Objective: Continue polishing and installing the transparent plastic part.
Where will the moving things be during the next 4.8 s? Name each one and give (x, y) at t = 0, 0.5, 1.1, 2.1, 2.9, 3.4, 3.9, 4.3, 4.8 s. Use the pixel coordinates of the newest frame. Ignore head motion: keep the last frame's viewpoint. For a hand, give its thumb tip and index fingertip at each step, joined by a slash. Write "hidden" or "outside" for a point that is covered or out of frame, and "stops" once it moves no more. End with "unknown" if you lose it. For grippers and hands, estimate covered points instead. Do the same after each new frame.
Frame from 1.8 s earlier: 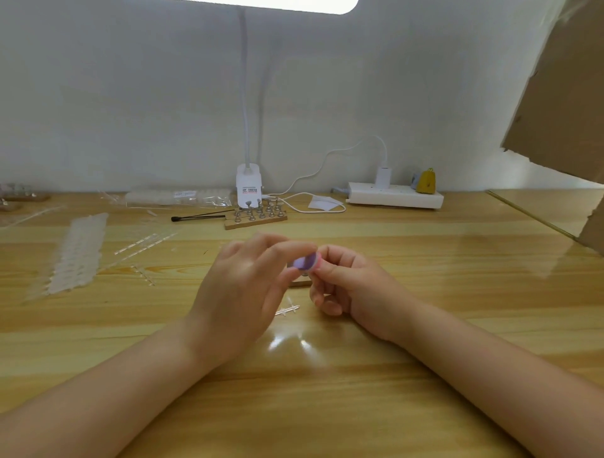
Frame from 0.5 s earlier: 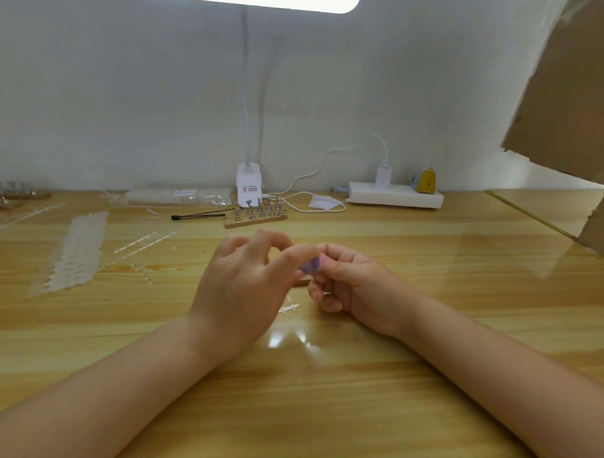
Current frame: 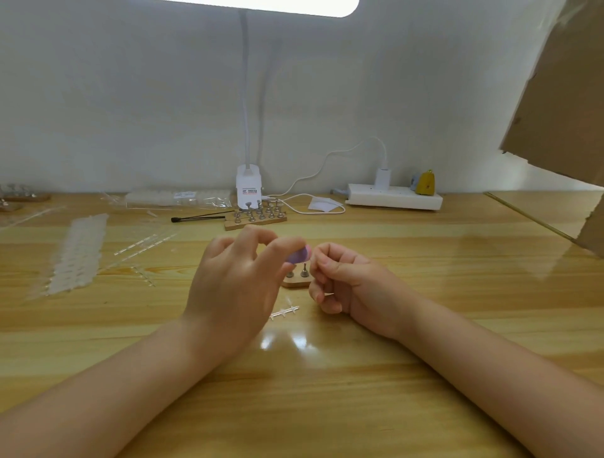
purple and pink nail buffer: (299, 255) (310, 268) (319, 271) (296, 256) (286, 254) (294, 260) (294, 261) (295, 266) (311, 270)
clear plastic nail tip: (312, 258) hidden hidden (315, 256) (307, 267) (303, 273) (300, 273) (303, 270) (307, 267)
left hand: (291, 257)/(300, 237) (294, 265)/(313, 247) (305, 268)/(317, 251) (285, 259)/(294, 242) (282, 260)/(288, 239) (291, 267)/(295, 243) (293, 264)/(297, 245) (295, 268)/(296, 252) (297, 268)/(309, 248)
right hand: (315, 260)/(314, 268) (311, 265)/(312, 267) (311, 264)/(308, 269) (321, 257)/(318, 266) (302, 275)/(293, 264) (302, 271)/(297, 266) (301, 278)/(320, 264) (307, 267)/(329, 257) (313, 265)/(336, 257)

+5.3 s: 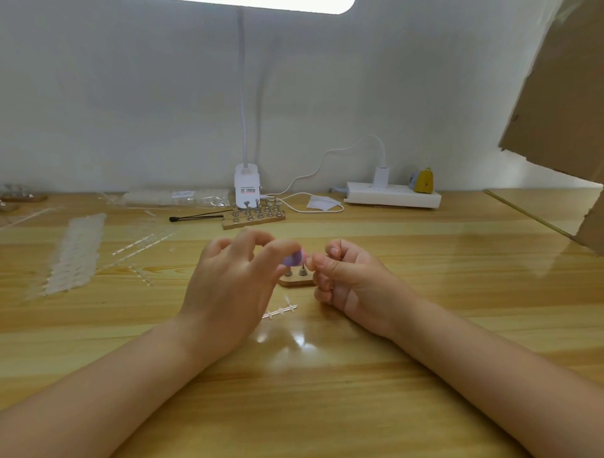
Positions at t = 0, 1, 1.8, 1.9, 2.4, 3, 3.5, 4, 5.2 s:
purple and pink nail buffer: (293, 258) (297, 250) (295, 257) (319, 276) (285, 252) (292, 262) (317, 273) (286, 251) (304, 267)
left hand: (289, 259)/(298, 241) (295, 259)/(302, 236) (294, 260)/(300, 241) (305, 266)/(316, 256) (279, 253)/(290, 235) (293, 265)/(300, 246) (302, 268)/(317, 252) (261, 251)/(288, 237) (300, 272)/(309, 253)
right hand: (308, 261)/(334, 253) (316, 262)/(341, 253) (314, 258)/(340, 255) (314, 261)/(339, 254) (314, 261)/(339, 253) (316, 258)/(342, 252) (310, 263)/(338, 253) (315, 264)/(336, 254) (318, 269)/(336, 254)

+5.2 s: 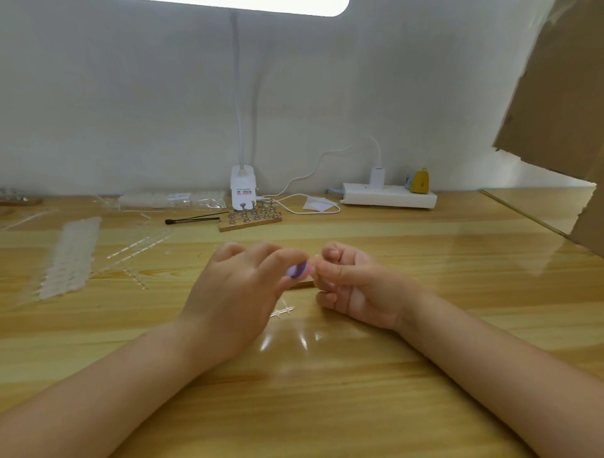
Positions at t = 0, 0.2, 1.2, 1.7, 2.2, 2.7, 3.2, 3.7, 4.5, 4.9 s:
purple and pink nail buffer: (299, 269) (304, 264) (292, 261) (315, 275) (291, 257) (289, 260) (309, 277) (279, 262) (261, 272) (251, 278)
clear plastic nail tip: (314, 265) (314, 265) (312, 263) (311, 264) (311, 266) (317, 271) (316, 271) (314, 272) (303, 272) (282, 262)
left hand: (295, 274)/(304, 254) (297, 266)/(303, 244) (290, 267)/(299, 246) (303, 270)/(313, 253) (288, 261)/(295, 243) (274, 261)/(310, 255) (290, 268)/(311, 258) (272, 263)/(282, 251) (305, 285)/(312, 265) (287, 271)/(286, 252)
right hand: (314, 270)/(331, 255) (313, 265)/(336, 253) (312, 264)/(337, 252) (309, 266)/(334, 253) (308, 265)/(334, 254) (312, 272)/(331, 258) (312, 276)/(328, 259) (311, 270)/(333, 256) (305, 267)/(330, 256) (340, 214)/(334, 231)

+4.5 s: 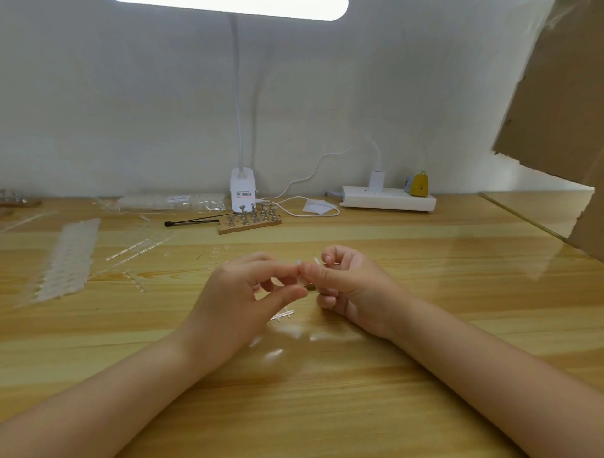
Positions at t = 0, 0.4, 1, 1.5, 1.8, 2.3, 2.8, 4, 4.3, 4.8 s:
purple and pink nail buffer: (259, 275) (249, 281) stops
clear plastic nail tip: (302, 275) (280, 265) (281, 270) (282, 274) (279, 274) (285, 268) (290, 270) (295, 269) stops
metal nail tip holder peg: hidden (333, 266) (333, 266) (333, 265) (328, 268) (306, 265) (296, 272) (299, 273) (298, 275) (317, 267)
left hand: (304, 289)/(311, 268) (286, 274)/(285, 255) (289, 278)/(283, 267) (285, 281)/(285, 268) (286, 279)/(281, 268) (296, 274)/(291, 258) (296, 277)/(295, 259) (297, 279)/(299, 264) (297, 282)/(299, 269) (297, 284)/(303, 271)
right hand: (304, 270)/(329, 259) (339, 218)/(333, 234) (335, 269)/(350, 271) (328, 260)/(333, 267) (326, 262)/(325, 264) (309, 269)/(309, 267) (298, 278)/(296, 273) (301, 275)/(297, 269) (294, 283)/(294, 271) (298, 279)/(296, 275)

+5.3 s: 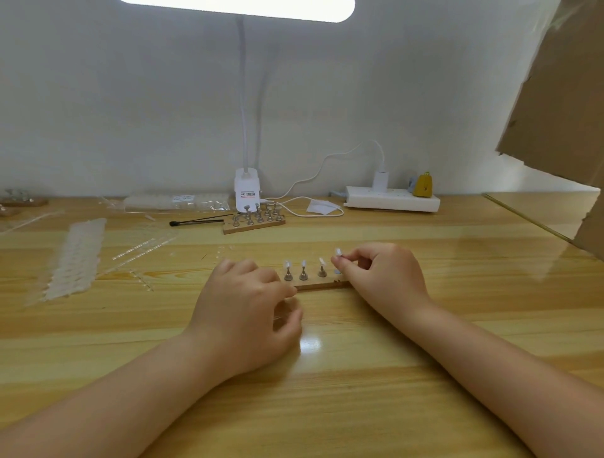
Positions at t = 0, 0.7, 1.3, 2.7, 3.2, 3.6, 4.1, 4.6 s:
purple and pink nail buffer: (253, 280) (253, 280) (253, 280) (253, 280) (253, 280) (253, 280) (301, 269) (293, 262)
left hand: (302, 310)/(295, 306) (288, 273)/(285, 283) (293, 272)/(302, 264) (296, 272)/(296, 271) (297, 273)/(295, 264) (268, 259)/(264, 237) (300, 271)/(307, 249) (295, 265)/(299, 243)
right hand: (334, 254)/(339, 267) (326, 264)/(337, 246) (299, 277)/(296, 291) (301, 278)/(303, 288) (296, 275)/(292, 281) (296, 274)/(301, 280) (300, 269)/(300, 279) (308, 263)/(307, 271)

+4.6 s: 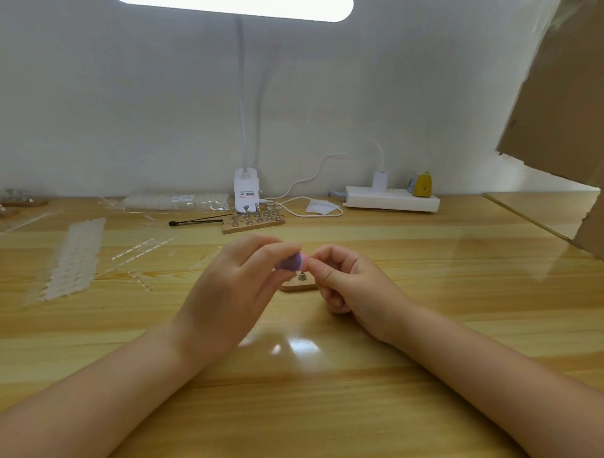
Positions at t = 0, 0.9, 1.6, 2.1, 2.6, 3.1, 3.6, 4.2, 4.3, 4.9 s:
purple and pink nail buffer: (292, 262) (296, 264) (301, 258) (291, 260) (299, 273) (323, 285) (295, 271) (296, 258) (304, 269) (299, 273)
left hand: (294, 265)/(297, 243) (294, 263)/(302, 247) (299, 265)/(297, 242) (293, 267)/(296, 244) (286, 276)/(301, 258) (308, 280)/(318, 265) (300, 273)/(296, 253) (299, 266)/(299, 243) (306, 274)/(307, 249) (304, 275)/(303, 255)

